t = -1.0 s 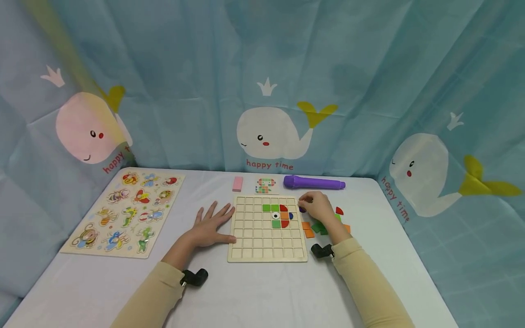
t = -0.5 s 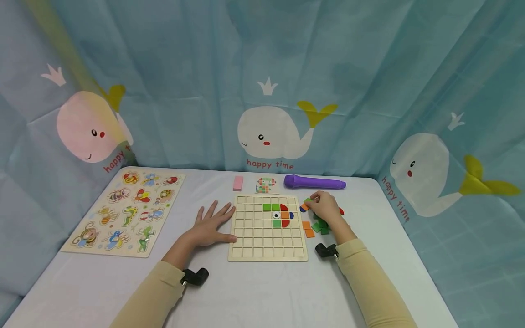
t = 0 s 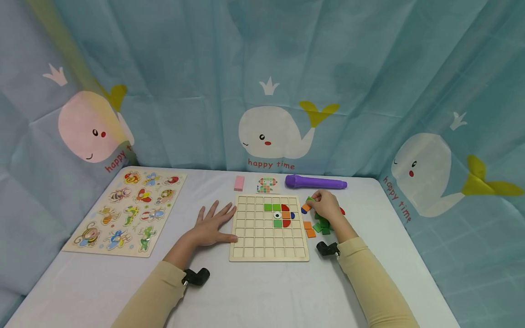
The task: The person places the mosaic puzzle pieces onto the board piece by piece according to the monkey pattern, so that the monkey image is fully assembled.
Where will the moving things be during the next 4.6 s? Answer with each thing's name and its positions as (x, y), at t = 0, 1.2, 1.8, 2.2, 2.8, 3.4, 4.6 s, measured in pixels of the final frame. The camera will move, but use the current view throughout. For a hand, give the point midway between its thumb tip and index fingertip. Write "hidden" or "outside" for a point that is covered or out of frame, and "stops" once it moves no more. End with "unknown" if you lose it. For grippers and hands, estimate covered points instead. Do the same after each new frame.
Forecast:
light green square tile: (310, 201) (277, 202) (262, 205) stops
right hand: (305, 202) (273, 200) (257, 202) (255, 204) (258, 203) (287, 199) (337, 210)

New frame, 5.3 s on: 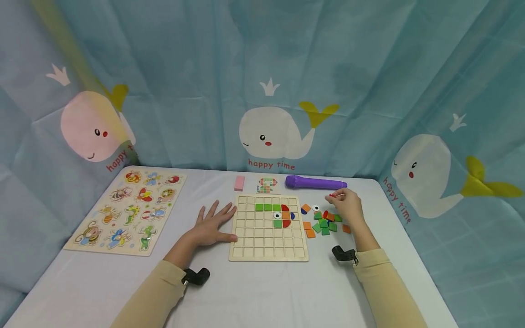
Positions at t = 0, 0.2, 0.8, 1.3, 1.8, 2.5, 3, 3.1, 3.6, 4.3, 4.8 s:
red quarter-circle tile: (334, 195) (322, 195) (295, 197) (281, 198) (266, 203) (251, 207) stops
right hand: (325, 198) (314, 195) (290, 196) (274, 199) (261, 201) (245, 205) (248, 204) (251, 203) (269, 201) (293, 202) (305, 207)

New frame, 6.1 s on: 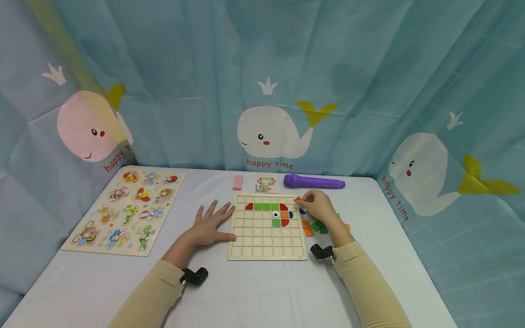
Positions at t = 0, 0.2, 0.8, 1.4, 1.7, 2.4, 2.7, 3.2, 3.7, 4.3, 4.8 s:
orange square tile: (299, 200) (295, 200) (279, 202) (262, 209) (253, 211) (248, 214) stops
right hand: (296, 204) (291, 204) (274, 203) (256, 208) (249, 210) (244, 212) (254, 208) (276, 208) (296, 210) stops

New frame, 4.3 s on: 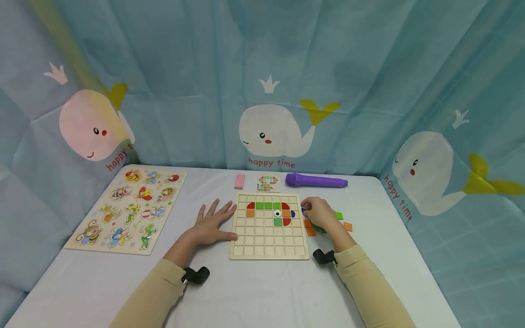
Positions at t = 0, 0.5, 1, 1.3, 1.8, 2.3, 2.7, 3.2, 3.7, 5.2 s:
blue semicircle tile: (304, 209) (305, 209) (306, 209) (303, 204) (277, 202) (252, 209) (244, 214) stops
right hand: (298, 210) (299, 211) (301, 213) (295, 207) (269, 204) (245, 207) (235, 212) (238, 210) (257, 206) (309, 205)

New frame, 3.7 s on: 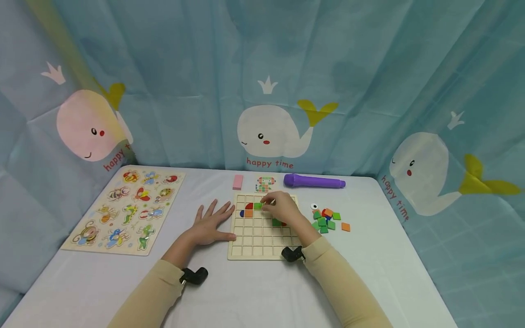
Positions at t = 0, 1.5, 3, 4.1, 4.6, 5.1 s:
round white eye tile: (314, 207) (313, 205) (290, 201) (259, 213) stops
right hand: (255, 206) (307, 205) (282, 203) (252, 213) (259, 211) (282, 208)

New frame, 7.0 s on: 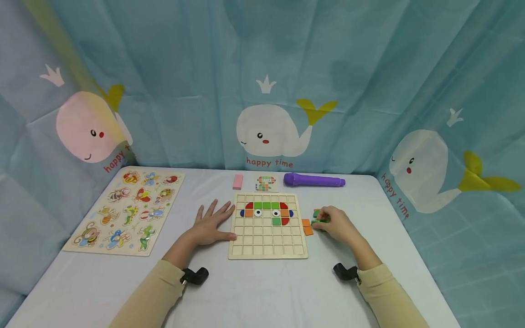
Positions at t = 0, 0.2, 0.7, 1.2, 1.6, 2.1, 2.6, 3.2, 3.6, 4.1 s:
green square tile: (316, 224) (313, 220) (302, 217) (276, 217) (261, 218) (258, 221) (258, 221) (258, 221) (258, 220) (294, 214)
right hand: (312, 224) (310, 219) (300, 215) (274, 216) (258, 217) (256, 216) (272, 210) (252, 224) (252, 223) (289, 213)

